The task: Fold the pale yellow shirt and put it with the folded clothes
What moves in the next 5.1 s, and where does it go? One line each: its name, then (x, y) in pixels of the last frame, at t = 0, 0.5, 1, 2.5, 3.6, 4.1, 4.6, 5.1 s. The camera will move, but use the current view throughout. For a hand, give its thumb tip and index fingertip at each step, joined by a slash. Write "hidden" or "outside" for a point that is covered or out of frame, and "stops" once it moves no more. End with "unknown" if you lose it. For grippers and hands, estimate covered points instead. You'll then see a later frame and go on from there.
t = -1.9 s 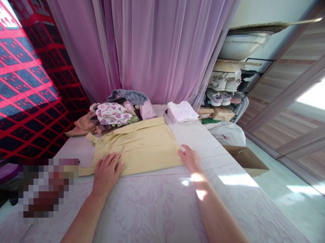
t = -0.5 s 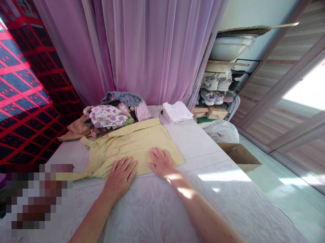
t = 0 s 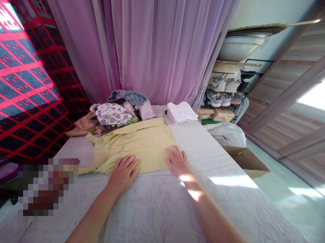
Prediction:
left hand: (136, 169)/(138, 160) (156, 161)/(154, 152) (141, 164)/(138, 153) (139, 168)/(133, 154) (138, 168)/(132, 154) (132, 170)/(124, 155) (142, 167)/(136, 154) (134, 168)/(129, 155)

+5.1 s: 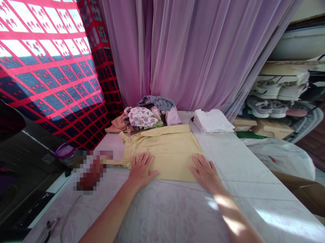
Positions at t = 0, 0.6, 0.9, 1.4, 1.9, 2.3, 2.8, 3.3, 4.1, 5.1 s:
left hand: (157, 170)/(153, 156) (158, 172)/(153, 157) (158, 172)/(153, 157) (159, 172)/(154, 157) (159, 171)/(154, 157) (157, 171)/(153, 157) (141, 141)/(143, 137) (142, 129)/(144, 130) (143, 140)/(144, 141) (140, 147)/(142, 148)
right hand: (192, 167)/(193, 157) (172, 169)/(172, 158) (189, 168)/(189, 158) (179, 167)/(178, 157) (191, 164)/(191, 156) (180, 165)/(179, 156) (187, 164)/(186, 155) (186, 164)/(185, 156) (193, 134)/(195, 137) (198, 149)/(199, 154)

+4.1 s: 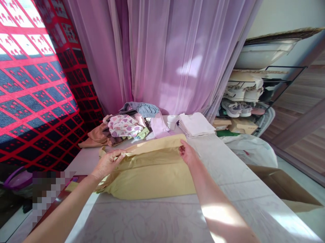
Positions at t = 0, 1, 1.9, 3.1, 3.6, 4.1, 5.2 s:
left hand: (126, 154)/(127, 155) (124, 162)/(127, 163) (143, 159)/(141, 151) (144, 165)/(143, 154) (123, 156)/(129, 151) (118, 145)/(118, 145) (116, 150)/(118, 150)
right hand: (179, 140)/(182, 143) (186, 156)/(187, 160) (180, 141)/(181, 144) (180, 161)/(172, 153) (183, 155)/(177, 152) (183, 152)/(177, 147) (183, 158)/(177, 158)

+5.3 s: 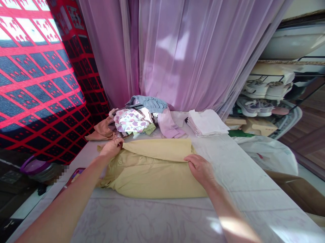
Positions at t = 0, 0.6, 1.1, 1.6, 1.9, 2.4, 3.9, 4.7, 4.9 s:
left hand: (121, 145)/(124, 145) (125, 151)/(132, 150) (127, 157)/(133, 155) (130, 159)/(136, 158) (133, 162)/(138, 158) (142, 160)/(141, 153) (155, 152)/(156, 150) (151, 153)/(145, 144) (151, 153)/(145, 145)
right hand: (192, 161)/(184, 161) (194, 162)/(188, 162) (196, 163)/(190, 163) (199, 163)/(192, 162) (199, 163)/(192, 162) (198, 162)/(190, 160) (198, 161)/(191, 156) (164, 147)/(160, 142) (158, 148)/(158, 142)

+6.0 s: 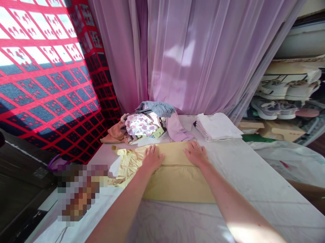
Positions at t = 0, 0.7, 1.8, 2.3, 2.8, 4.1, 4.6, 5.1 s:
left hand: (162, 153)/(157, 146) (156, 155)/(149, 147) (142, 151)/(141, 147) unknown

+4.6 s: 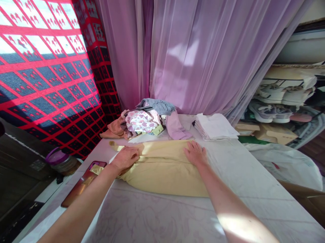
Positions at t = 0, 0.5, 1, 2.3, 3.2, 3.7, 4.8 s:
pale yellow shirt: (166, 167) (167, 167) (164, 166) (164, 166) (165, 169) hidden (164, 174)
left hand: (138, 157)/(136, 159) (161, 145)/(158, 141) (150, 148)/(145, 140) (150, 148)/(145, 141) (129, 149)/(131, 144) unknown

